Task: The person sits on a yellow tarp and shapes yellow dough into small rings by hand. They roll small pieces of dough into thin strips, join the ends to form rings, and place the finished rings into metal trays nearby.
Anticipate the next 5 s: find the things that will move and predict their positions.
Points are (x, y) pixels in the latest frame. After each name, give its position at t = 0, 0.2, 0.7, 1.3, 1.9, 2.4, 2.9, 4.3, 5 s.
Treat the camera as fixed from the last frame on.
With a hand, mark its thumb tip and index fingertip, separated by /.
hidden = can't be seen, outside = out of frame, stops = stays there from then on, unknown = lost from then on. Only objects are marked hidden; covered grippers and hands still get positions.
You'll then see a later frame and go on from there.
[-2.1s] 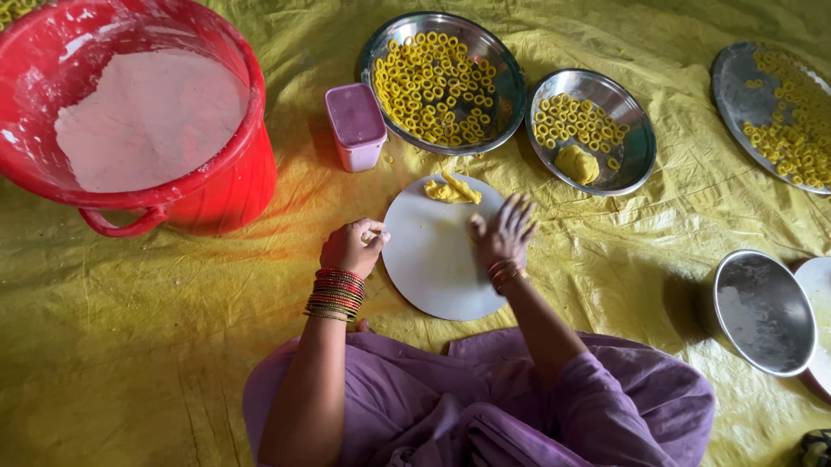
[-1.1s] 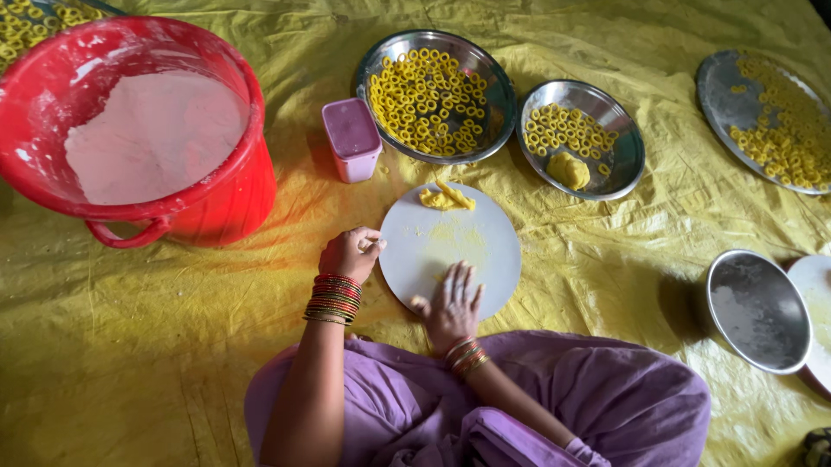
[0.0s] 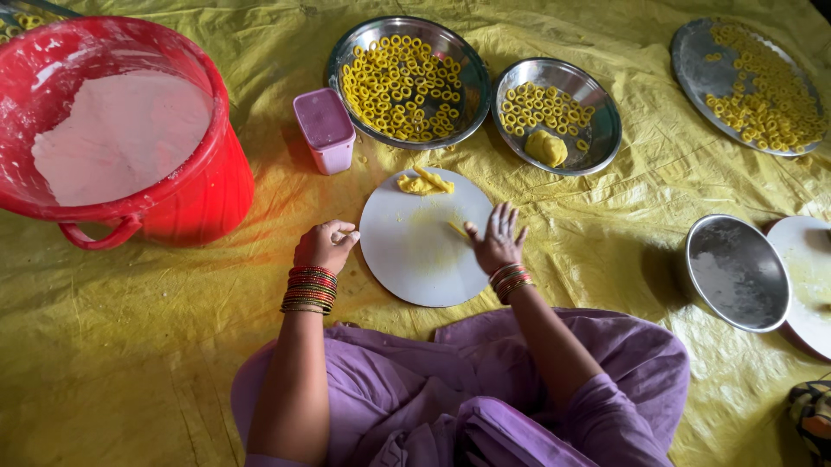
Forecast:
yellow dough strip shaped into a ring: (458, 231) (456, 231) (436, 258) (432, 252) (429, 247) (433, 260) (431, 266) (439, 243) (443, 234)
left hand: (357, 234)/(350, 228) (356, 237)/(349, 232) (389, 240)/(378, 220) (417, 223)/(414, 217) (413, 219)/(410, 211) (397, 234)/(407, 220) (410, 244)/(412, 248) (433, 232)/(435, 227) (438, 236)/(453, 214)
right hand: (467, 224)/(500, 202) (451, 251)/(481, 220) (434, 271)/(473, 228) (412, 280)/(446, 240) (420, 287)/(446, 243) (449, 257)/(477, 219) (437, 268)/(445, 251) (446, 251)/(442, 246) (448, 247)/(448, 236)

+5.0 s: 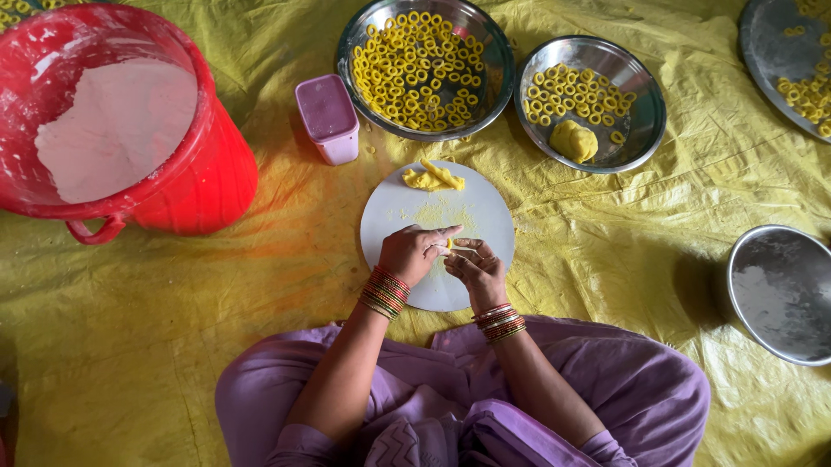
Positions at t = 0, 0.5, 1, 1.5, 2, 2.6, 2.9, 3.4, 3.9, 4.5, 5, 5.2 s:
yellow dough strip shaped into a ring: (449, 244) (436, 247) (432, 238) (444, 243) (441, 242) (447, 246) (455, 249) (535, 206) (619, 161) stops
small yellow dough scrap: hidden hidden (449, 263) (450, 266) (449, 272) (449, 272) (449, 272) (461, 273) (457, 271) (447, 258) (438, 247) (438, 247)
left hand: (444, 246)/(460, 223) (431, 249)/(444, 219) (434, 240)/(429, 217) (441, 244)/(440, 223) (437, 236)/(442, 223) (440, 242)/(444, 228) (442, 235)/(442, 230) (453, 264)/(468, 264) (448, 262)/(454, 266) (437, 241)/(439, 232) (422, 228)/(424, 197) (429, 231)/(427, 199)
right hand: (458, 256)/(460, 243) (460, 257)/(457, 248) (450, 268)/(448, 257) (450, 267)/(449, 259) (452, 251)/(446, 245) (457, 254)/(452, 246) (466, 255)/(462, 250) (639, 126)/(645, 133) (569, 225)/(560, 220) (471, 229)/(474, 216) (468, 197)/(469, 190) (458, 198)/(464, 175)

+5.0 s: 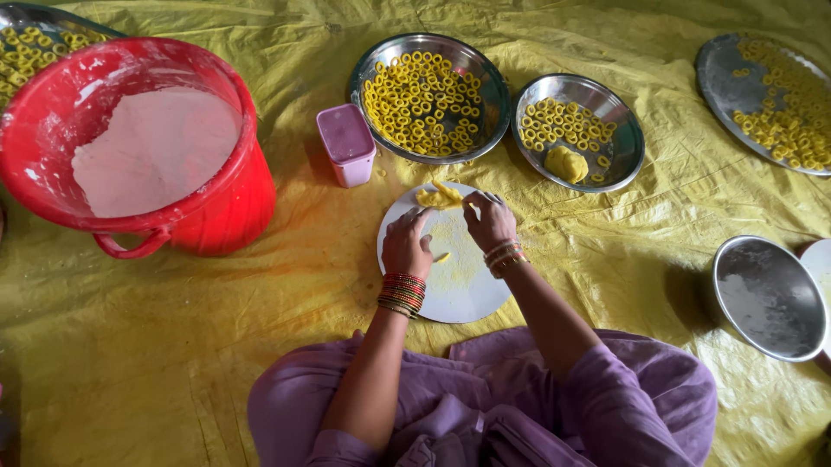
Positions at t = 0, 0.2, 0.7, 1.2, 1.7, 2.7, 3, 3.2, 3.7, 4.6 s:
yellow dough strip: (447, 192) (442, 195) (443, 197) (451, 193) (462, 254) (449, 247) (449, 252) (448, 248) (450, 255) (471, 260)
left hand: (426, 238)/(429, 210) (433, 241)/(431, 212) (426, 237)/(423, 209) (429, 237)/(424, 205) (462, 260)/(458, 257) (430, 247)/(430, 233) (431, 245)/(424, 224) (431, 245)/(428, 223) (429, 215)/(390, 197) (415, 202)/(384, 174)
right hand: (466, 210)/(465, 204) (457, 211)/(462, 190) (457, 208)/(460, 195) (463, 196)/(465, 190) (469, 257)/(464, 245) (448, 257)/(448, 236) (455, 249)/(455, 240) (448, 257)/(448, 237) (454, 199)/(454, 182) (478, 264)/(473, 256)

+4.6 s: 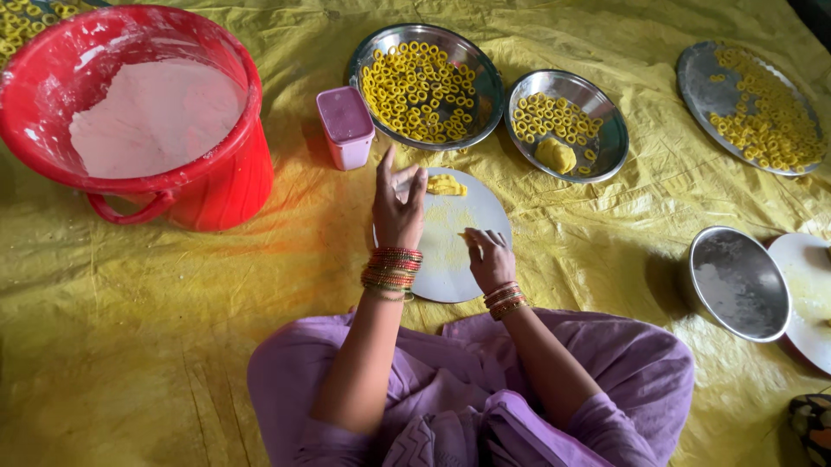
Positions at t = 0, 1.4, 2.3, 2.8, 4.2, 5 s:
yellow dough strip: (466, 237) hidden hidden hidden hidden (441, 238)
left hand: (422, 171)/(391, 146) (379, 198)/(356, 178) (377, 196)/(353, 177) (375, 200)/(351, 181) (376, 200)/(358, 183) (382, 199)/(356, 180)
right hand: (471, 243)/(467, 236) (422, 238)/(462, 216) (433, 227)/(477, 208) (411, 241)/(449, 215) (453, 207)/(498, 195) (425, 258)/(470, 234)

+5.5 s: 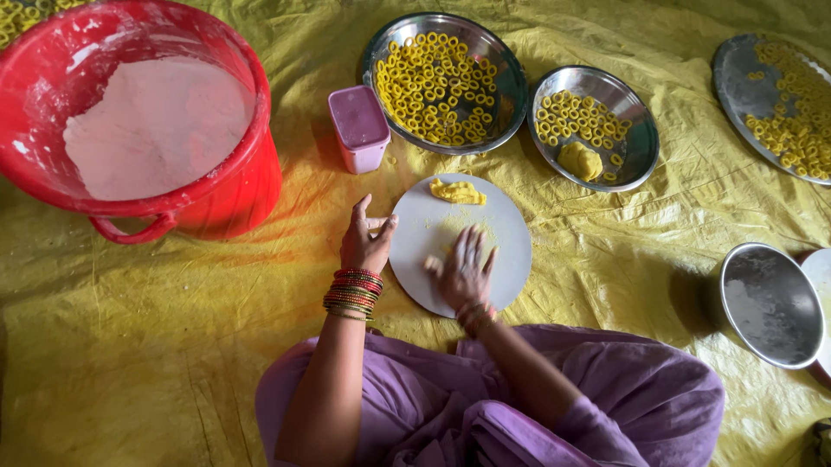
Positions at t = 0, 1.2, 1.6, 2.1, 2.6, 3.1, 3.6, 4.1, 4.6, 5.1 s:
yellow dough strip: hidden (452, 227) (459, 226) (467, 224) (470, 233) (446, 268) (476, 254) (472, 255) (468, 257) (445, 277)
right hand: (425, 257)/(468, 227) (451, 223)/(494, 202) (407, 290)/(447, 253) (474, 223)/(519, 209) (480, 233)/(522, 216) (433, 303)/(470, 267) (433, 254)/(477, 225) (426, 239)/(471, 210) (418, 252)/(462, 218) (392, 310)/(428, 264)

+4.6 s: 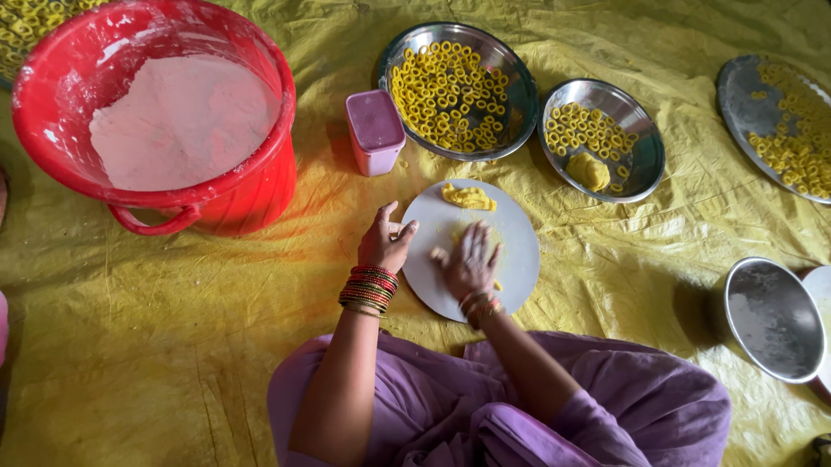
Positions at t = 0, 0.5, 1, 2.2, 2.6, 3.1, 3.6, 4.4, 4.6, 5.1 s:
yellow dough strip: (478, 265) (456, 283) (455, 265) (491, 250) (468, 266) (499, 247) (485, 256) (461, 274) (474, 256) (474, 263)
right hand: (430, 258)/(473, 226) (403, 314)/(439, 270) (428, 294)/(469, 260) (521, 207)/(547, 196) (453, 317)/(487, 283) (458, 248)/(498, 224) (444, 237)/(488, 215) (400, 291)/(438, 253) (423, 248)/(465, 220) (415, 249)/(452, 221)

